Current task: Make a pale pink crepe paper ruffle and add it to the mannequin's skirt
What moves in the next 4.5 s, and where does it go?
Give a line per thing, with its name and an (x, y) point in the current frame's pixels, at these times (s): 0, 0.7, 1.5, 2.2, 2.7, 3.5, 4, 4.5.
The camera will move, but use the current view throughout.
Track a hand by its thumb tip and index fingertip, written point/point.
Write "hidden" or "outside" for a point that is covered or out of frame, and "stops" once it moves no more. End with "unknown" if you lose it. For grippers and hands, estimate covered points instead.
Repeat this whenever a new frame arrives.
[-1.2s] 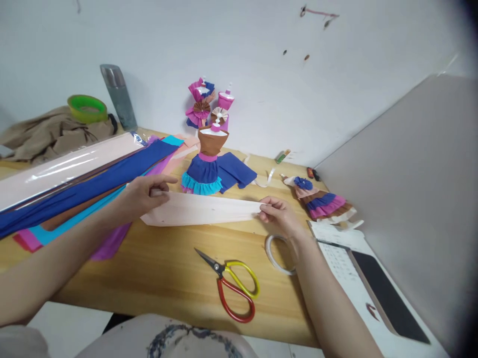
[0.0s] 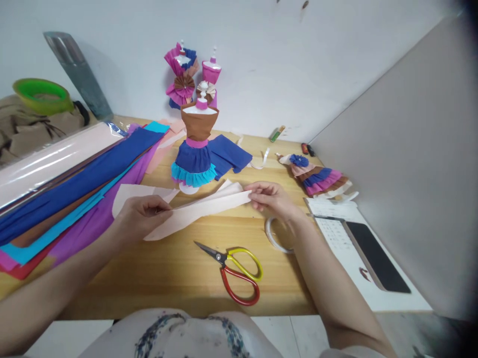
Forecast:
pale pink crepe paper strip: (183, 215) (172, 224) (183, 211) (181, 206) (184, 208) (180, 209) stops
left hand: (173, 212)/(170, 216) (176, 214)/(176, 220) (169, 209)/(167, 210) (166, 201)/(160, 201) unknown
right hand: (249, 196)/(246, 190) (176, 217)/(180, 218) (239, 192)/(240, 194) (238, 184)/(241, 188) (249, 179)/(251, 182) (250, 181)/(250, 182) (250, 182)/(249, 182) (253, 177)/(254, 178)

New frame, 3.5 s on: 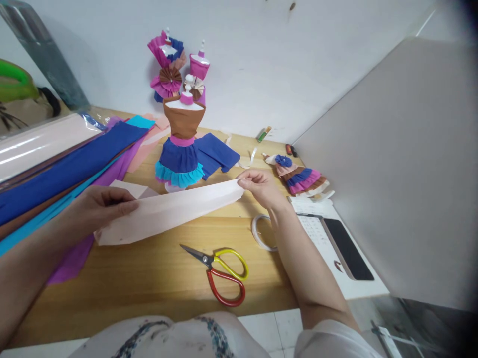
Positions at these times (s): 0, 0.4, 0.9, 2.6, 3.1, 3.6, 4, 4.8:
pale pink crepe paper strip: (164, 212) (164, 212) (162, 209) (138, 207) (138, 208) (168, 205) (141, 230) (167, 223)

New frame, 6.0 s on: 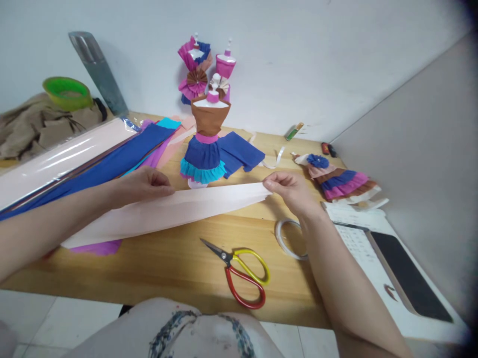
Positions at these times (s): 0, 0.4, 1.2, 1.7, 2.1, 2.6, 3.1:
pale pink crepe paper strip: (170, 211) (166, 222) (167, 219) (167, 223) stops
mini mannequin with brown top and blue skirt: (206, 142) (206, 142) (206, 142) (206, 142) (206, 142) (205, 141) (226, 121)
left hand: (175, 192)/(163, 200) (169, 205)/(164, 211) (165, 206)/(155, 215) (151, 222)/(145, 224) (147, 229)/(138, 229) (147, 229)/(140, 231) (150, 228)/(142, 230)
right hand: (261, 183)/(265, 187) (260, 185)/(265, 188) (263, 185)/(265, 189) (261, 188)/(264, 192) (249, 156)/(250, 139) (196, 86)/(208, 95) (224, 74)/(234, 79)

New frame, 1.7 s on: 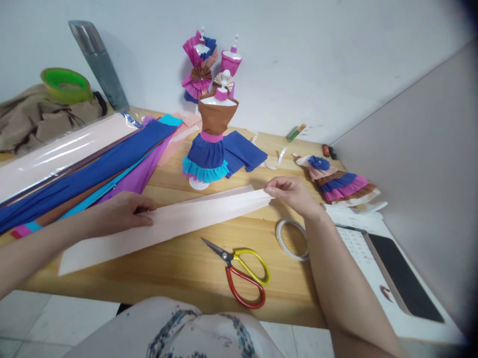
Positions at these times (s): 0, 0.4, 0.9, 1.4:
mini mannequin with brown top and blue skirt: (211, 140) (211, 140) (209, 139) (231, 119)
right hand: (263, 189)/(266, 193) (255, 156)/(255, 139) (204, 82)/(215, 92) (232, 70)/(241, 76)

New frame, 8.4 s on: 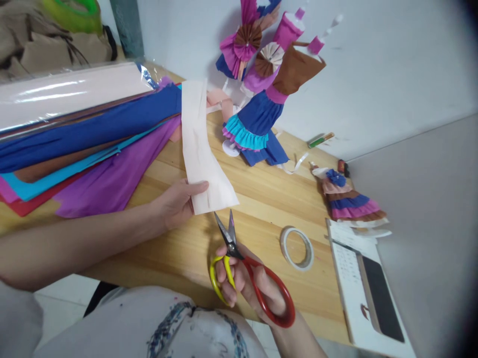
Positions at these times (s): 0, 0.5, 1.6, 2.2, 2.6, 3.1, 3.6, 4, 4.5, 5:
scissors with red and yellow handles: (235, 254) (238, 245) (235, 240) stops
left hand: (215, 184)/(219, 178) (218, 187)/(222, 184) (222, 203)/(225, 197) (222, 203)/(225, 197) (223, 203)/(229, 199) (223, 202)/(230, 198) (223, 194)/(226, 195) (223, 200)/(227, 200) stops
right hand: (259, 266)/(221, 255) (262, 253)/(223, 246) (247, 241)/(221, 243) (255, 244)/(224, 249) (252, 243)/(224, 245) (249, 240)/(221, 242) (240, 244)/(221, 246) (250, 244)/(217, 246) (244, 243)/(219, 247) (244, 241)/(226, 250)

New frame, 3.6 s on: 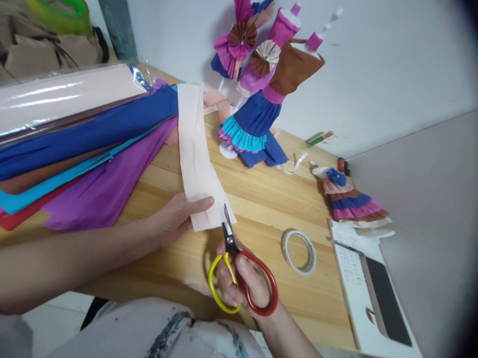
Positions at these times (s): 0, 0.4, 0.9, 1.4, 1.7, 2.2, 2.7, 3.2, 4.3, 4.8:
right hand: (239, 254)/(219, 255) (249, 254)/(216, 255) (243, 253)/(217, 256) (243, 251)/(224, 260) (240, 253)/(220, 258) (234, 256)/(218, 260) (246, 255)/(219, 262) (244, 249)/(216, 256) (244, 246)/(218, 256) (244, 244)/(218, 253)

